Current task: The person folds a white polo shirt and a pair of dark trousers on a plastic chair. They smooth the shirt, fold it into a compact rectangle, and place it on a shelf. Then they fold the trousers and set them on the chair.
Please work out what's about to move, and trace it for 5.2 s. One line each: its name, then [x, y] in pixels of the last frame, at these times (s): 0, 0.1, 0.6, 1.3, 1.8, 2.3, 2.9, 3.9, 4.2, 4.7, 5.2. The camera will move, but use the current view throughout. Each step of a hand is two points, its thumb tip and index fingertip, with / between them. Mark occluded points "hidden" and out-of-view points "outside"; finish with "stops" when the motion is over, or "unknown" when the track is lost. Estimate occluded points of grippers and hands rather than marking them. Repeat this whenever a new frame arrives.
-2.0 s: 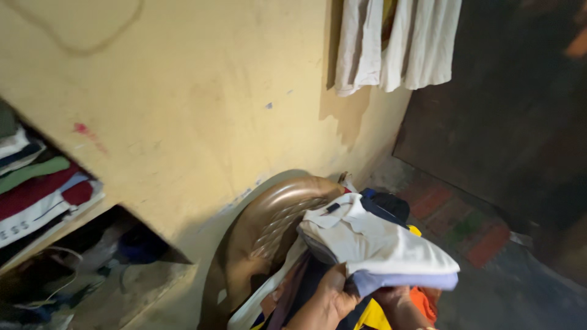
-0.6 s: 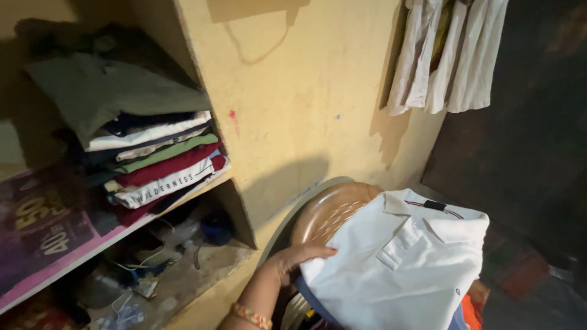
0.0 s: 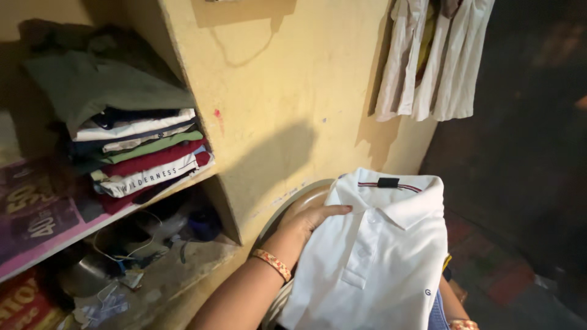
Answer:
white polo shirt stacked with folded blue trousers: [374, 257] [378, 253] [369, 225] [275, 162] [137, 88] [125, 87] [151, 92] [131, 71] [138, 75] [151, 86] [142, 63]
left hand: [349, 210]/[352, 200] [350, 206]/[354, 195] [341, 187]/[332, 178] [240, 123]/[222, 103] [53, 1]/outside [39, 18]/[38, 8] [93, 29]/[108, 43] outside [114, 26]/[123, 30] [119, 32]/[127, 38] [120, 26]/[116, 29]
right hand: [434, 204]/[394, 196] [448, 202]/[404, 193] [393, 192]/[380, 183] [306, 125]/[302, 106] [169, 8]/outside [128, 2]/outside [143, 10]/outside [100, 28]/[119, 18] [107, 37]/[119, 23] [114, 41]/[126, 18] [121, 33]/[151, 40]

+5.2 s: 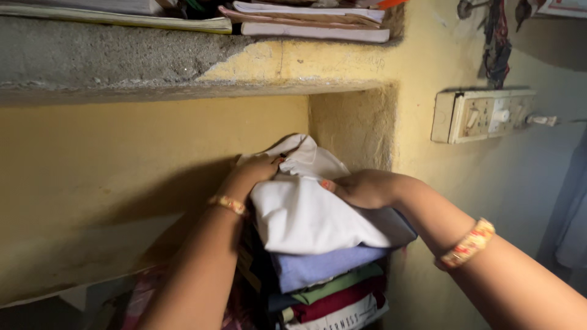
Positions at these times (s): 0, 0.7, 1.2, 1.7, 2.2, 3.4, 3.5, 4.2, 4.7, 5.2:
white polo shirt stacked with folded blue trousers: [316, 206] [296, 223] [290, 217] [290, 217] [307, 213] [296, 220] stops
left hand: [279, 161]/[270, 161] [309, 195]/[301, 189] [341, 284]/[312, 215] [349, 254]/[327, 221] [327, 215]/[310, 205] [429, 248]/[418, 234] [450, 253]/[439, 243] outside outside outside
right hand: [323, 187]/[330, 185] [315, 208]/[313, 204] [319, 219]/[313, 211] [329, 223]/[321, 216] [363, 234]/[349, 228] [447, 301]/[429, 247] [462, 298]/[443, 249] outside outside outside

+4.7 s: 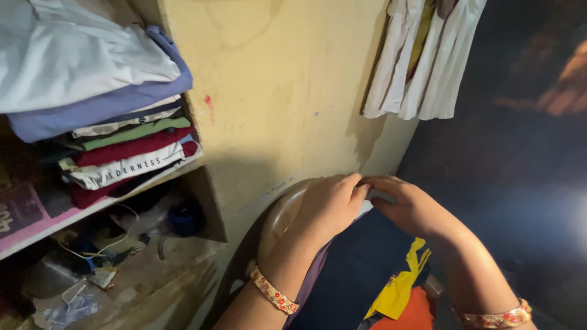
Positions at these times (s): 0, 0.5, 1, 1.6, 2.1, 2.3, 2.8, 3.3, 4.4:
dark navy trousers: [353, 270] [353, 270] [353, 270] [364, 260] [369, 255] [379, 239] [395, 236] [396, 184] [413, 153]
left hand: [367, 185]/[358, 187] [385, 226]/[378, 217] [359, 237]/[352, 229] [349, 276]/[344, 270] [367, 293]/[363, 284] [373, 260]/[361, 238] [388, 198]/[386, 193] [352, 116]/[345, 118] [348, 64]/[337, 79]
right hand: [372, 201]/[362, 182] [378, 233]/[368, 223] [372, 250]/[368, 237] [389, 287]/[384, 287] [372, 274]/[371, 273] [347, 265]/[343, 257] [408, 251]/[423, 255] [438, 180]/[436, 178] [514, 95]/[506, 97]

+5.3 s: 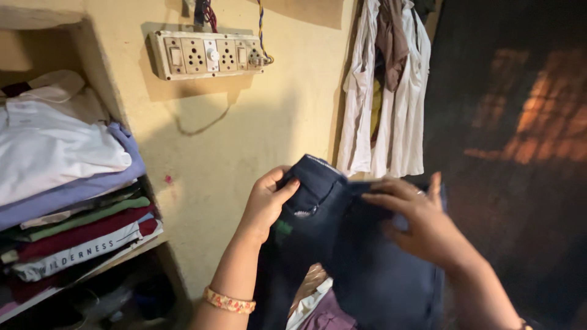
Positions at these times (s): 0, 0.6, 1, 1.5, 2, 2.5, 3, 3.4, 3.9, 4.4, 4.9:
dark navy trousers: [353, 248] [343, 279] [342, 324] outside outside outside outside outside outside outside outside
left hand: [300, 181]/[306, 175] [299, 219]/[300, 198] [335, 292]/[341, 288] outside outside outside outside outside outside outside outside
right hand: [388, 230]/[364, 196] [375, 259]/[372, 251] [367, 297]/[365, 291] outside outside outside outside outside outside outside outside

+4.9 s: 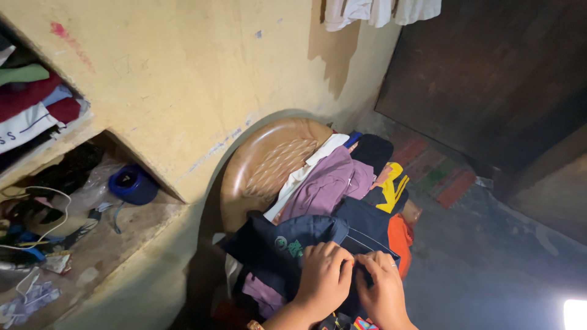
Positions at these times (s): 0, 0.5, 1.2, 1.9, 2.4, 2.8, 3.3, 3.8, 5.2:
dark navy trousers: [301, 258] [297, 260] [292, 256] [299, 251] [303, 251] [321, 264] [317, 257] [321, 252] [320, 259]
left hand: [351, 261]/[349, 260] [341, 249]/[337, 251] [337, 248]/[336, 249] [353, 255]/[348, 246] [357, 258]/[354, 251] [328, 249]/[322, 227] [314, 220]/[309, 202] [282, 206]/[272, 185] [285, 204]/[277, 199]
right hand: [360, 275]/[358, 256] [352, 263]/[360, 254] [346, 264]/[348, 254] [359, 260]/[363, 257] [357, 259]/[359, 258] [367, 252]/[363, 248] [368, 248]/[371, 238] [387, 234]/[396, 230] [393, 286]/[397, 273]

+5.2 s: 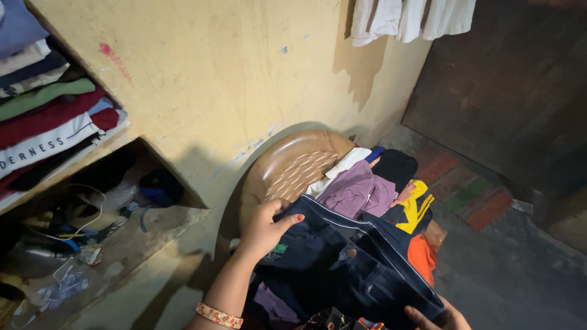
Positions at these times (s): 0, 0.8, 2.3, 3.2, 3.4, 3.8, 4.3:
dark navy trousers: [335, 273] [343, 267] [373, 237] [345, 222] [348, 225] [349, 229] [347, 195]
left hand: [303, 218]/[295, 211] [302, 199]/[291, 204] [361, 198]/[351, 206] [317, 162]/[318, 167] [324, 165]/[322, 168] [344, 175]/[344, 167] [337, 154]/[304, 125]
right hand: [410, 308]/[416, 295] [421, 257]/[419, 255] [427, 205]/[407, 203] [344, 173]/[346, 147] [343, 168]/[344, 149] [356, 157]/[340, 168] [385, 131]/[372, 129]

